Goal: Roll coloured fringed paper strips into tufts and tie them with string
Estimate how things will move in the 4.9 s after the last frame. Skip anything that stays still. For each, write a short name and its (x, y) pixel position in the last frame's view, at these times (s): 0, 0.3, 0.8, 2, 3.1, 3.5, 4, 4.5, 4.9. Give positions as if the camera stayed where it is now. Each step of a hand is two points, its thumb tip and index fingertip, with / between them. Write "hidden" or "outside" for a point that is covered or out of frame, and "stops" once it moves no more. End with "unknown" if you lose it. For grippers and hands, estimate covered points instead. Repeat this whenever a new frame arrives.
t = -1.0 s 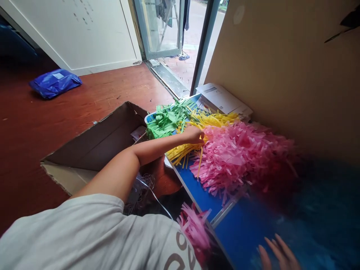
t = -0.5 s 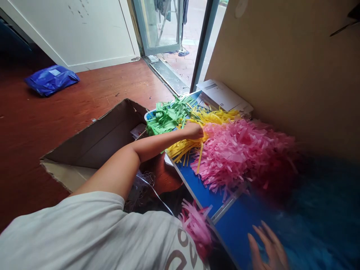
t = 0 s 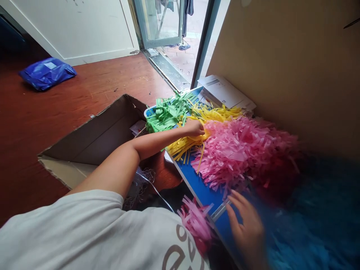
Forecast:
yellow fringed paper strip: (204, 136) (205, 135) (205, 136) (205, 122) (265, 240) (252, 219) (250, 224) (249, 221) (248, 219)
left hand: (201, 132)/(200, 133) (206, 135)/(202, 134) (204, 135)/(202, 135) (205, 106)/(207, 106) (240, 218)/(239, 218) (232, 221)/(234, 219) (233, 210)/(233, 211) (240, 206)/(233, 202) (238, 204)/(233, 201)
right hand: (228, 204)/(227, 195) (205, 164)/(203, 158) (201, 169)/(198, 163) (192, 134)/(202, 132) outside (256, 238)/(256, 226) (260, 242)/(254, 237) (263, 232)/(259, 238) (264, 229)/(260, 236)

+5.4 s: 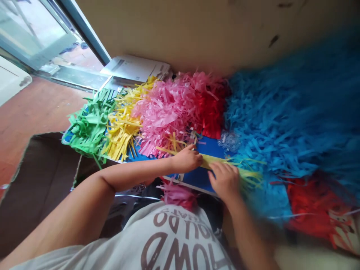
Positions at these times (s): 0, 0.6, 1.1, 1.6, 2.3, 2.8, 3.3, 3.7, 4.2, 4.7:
yellow fringed paper strip: (209, 161) (206, 158) (206, 157) (207, 157) (205, 156) (202, 157) (203, 157) (202, 156) (201, 159) (201, 161)
left hand: (200, 162)/(198, 163) (197, 159)/(199, 158) (196, 154)/(193, 155) (197, 151)/(191, 152) (199, 153)/(196, 154) (190, 155)/(190, 155) (190, 152)/(187, 153) (196, 157)/(194, 156) (194, 158)/(192, 158) (188, 157)/(188, 158)
right hand: (214, 166)/(212, 162) (210, 167)/(208, 161) (219, 159)/(217, 162) (218, 157)/(221, 162) (210, 157)/(209, 157) (216, 160)/(215, 164) (216, 159)/(218, 162) (208, 158)/(208, 161) (208, 160)/(205, 160) (215, 163)/(212, 165)

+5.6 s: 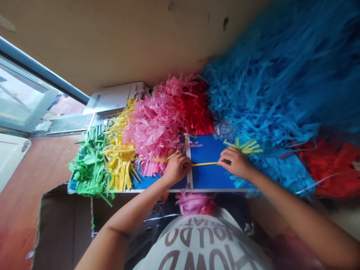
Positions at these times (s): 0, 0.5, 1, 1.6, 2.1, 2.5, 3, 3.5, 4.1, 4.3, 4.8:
yellow fringed paper strip: (205, 164) (203, 165) (217, 183) (196, 202) (195, 180) (199, 181) (202, 182) (200, 181) (194, 192) (193, 196) (201, 174)
left hand: (191, 163)/(189, 165) (199, 169)/(201, 166) (194, 181)/(203, 178) (198, 187)/(201, 184) (200, 185)/(203, 181) (201, 185)/(200, 178) (203, 193)/(200, 184) (210, 191)/(208, 187) (200, 175)/(199, 178) (202, 177)/(205, 166) (200, 179)/(201, 174)
right hand: (219, 160)/(222, 164) (209, 164)/(208, 166) (202, 178)/(202, 187) (203, 181)/(205, 173) (211, 174)/(213, 172) (215, 171)/(216, 169) (218, 175)/(219, 176) (216, 180)/(216, 183) (231, 142)/(229, 140) (232, 142)/(229, 142) (210, 176)/(211, 174)

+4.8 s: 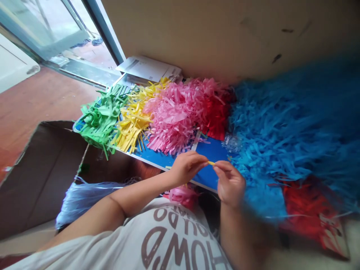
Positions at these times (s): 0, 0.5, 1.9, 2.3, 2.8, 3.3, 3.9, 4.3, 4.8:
yellow fringed paper strip: (208, 163) (210, 168) (176, 164) (196, 183) (190, 168) (220, 187) (220, 185) (196, 178) (220, 183)
left hand: (209, 165)/(208, 163) (208, 169)/(210, 168) (213, 176)/(213, 173) (213, 176)/(213, 175) (226, 182)/(226, 182) (239, 186)/(235, 186) (236, 189)/(237, 188) (232, 187)/(232, 187) (229, 185)/(227, 187)
right hand: (215, 167)/(215, 167) (214, 169)/(217, 171) (211, 175)/(210, 174) (216, 176)/(214, 173) (227, 184)/(225, 182) (237, 187)/(233, 184) (238, 188)/(237, 186) (234, 189)/(232, 186) (246, 189)/(243, 186)

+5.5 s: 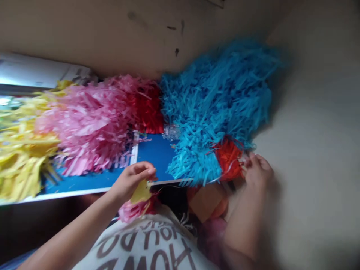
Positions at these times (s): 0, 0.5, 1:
yellow fringed paper strip: (141, 192) (128, 206) (124, 199)
thin white plastic string: (228, 171) (149, 157) hidden
left hand: (159, 169)/(154, 173) (141, 183)/(144, 183) (131, 171)/(136, 170)
right hand: (250, 152)/(248, 157) (147, 169)/(148, 170) unknown

